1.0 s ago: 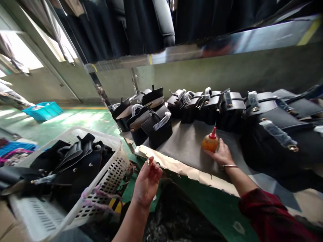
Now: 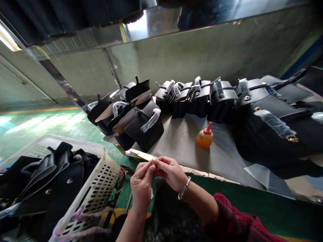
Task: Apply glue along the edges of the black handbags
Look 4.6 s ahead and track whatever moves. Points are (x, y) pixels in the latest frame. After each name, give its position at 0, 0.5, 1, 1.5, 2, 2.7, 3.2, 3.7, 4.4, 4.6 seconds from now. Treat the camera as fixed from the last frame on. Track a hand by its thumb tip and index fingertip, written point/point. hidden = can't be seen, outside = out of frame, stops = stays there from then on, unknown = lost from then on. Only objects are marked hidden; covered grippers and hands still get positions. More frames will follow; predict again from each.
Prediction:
small gold metal clasp: (154, 162) (155, 160) (153, 143) (149, 134) (148, 134) (146, 134) stops
left hand: (155, 166)/(155, 162) (154, 163)/(155, 161) (135, 139)/(128, 136) (144, 134)/(142, 134) (143, 134)/(144, 140) (143, 137)/(145, 135) (142, 137)/(145, 136) (143, 138)/(146, 136) (141, 135)/(144, 133) (142, 135)/(145, 133)
right hand: (155, 161)/(154, 165) (155, 161)/(158, 164) (153, 144)/(154, 141) (149, 136)/(149, 135) (149, 136)/(149, 135) (148, 136)/(146, 136) (148, 136)/(146, 136) (148, 136)/(143, 135) (146, 137)/(143, 132) (144, 137)/(144, 133)

